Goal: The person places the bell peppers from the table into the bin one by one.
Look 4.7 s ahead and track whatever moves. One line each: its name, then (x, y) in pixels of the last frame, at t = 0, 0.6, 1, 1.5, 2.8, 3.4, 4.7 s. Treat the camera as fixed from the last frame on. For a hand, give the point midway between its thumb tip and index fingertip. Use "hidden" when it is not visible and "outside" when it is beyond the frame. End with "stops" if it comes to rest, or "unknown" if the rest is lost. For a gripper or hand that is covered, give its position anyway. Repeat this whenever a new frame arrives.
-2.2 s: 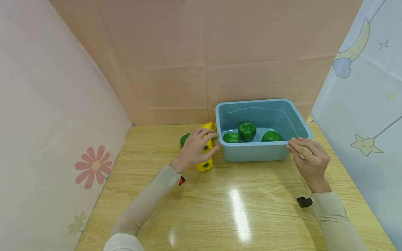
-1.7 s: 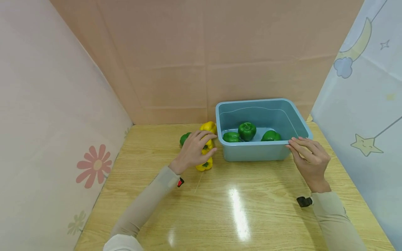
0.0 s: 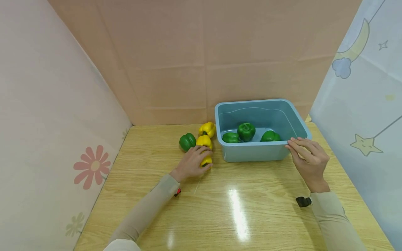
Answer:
yellow bell pepper: (205, 162) (205, 163) (205, 164) (205, 164) (205, 161) (206, 156) (204, 143)
left hand: (215, 160) (215, 165) (215, 167) (215, 168) (215, 165) (216, 159) (214, 145)

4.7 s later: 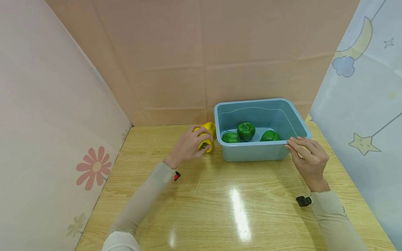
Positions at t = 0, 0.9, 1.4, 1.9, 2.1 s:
yellow bell pepper: (203, 143) (206, 132) (209, 126) (213, 122) (214, 120)
left hand: (213, 145) (216, 132) (220, 126) (224, 122) (225, 121)

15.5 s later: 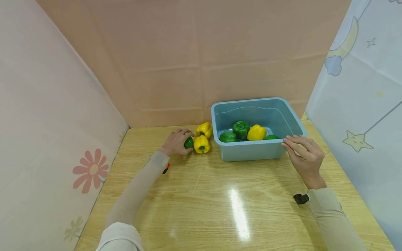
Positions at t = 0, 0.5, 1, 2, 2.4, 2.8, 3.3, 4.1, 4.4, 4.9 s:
green bell pepper: (187, 143) (188, 145) (187, 145) (187, 145) (186, 145) (185, 142) (184, 138) (186, 132) (187, 130) (187, 127)
left hand: (196, 143) (196, 146) (194, 147) (194, 148) (193, 148) (192, 144) (191, 139) (194, 133) (195, 131) (196, 128)

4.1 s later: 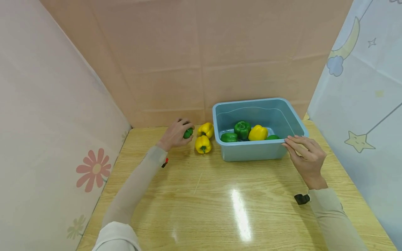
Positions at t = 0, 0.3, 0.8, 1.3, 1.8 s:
green bell pepper: (187, 132) (188, 130) (188, 127) (191, 122) (196, 119)
left hand: (196, 133) (196, 131) (197, 128) (201, 123) (206, 119)

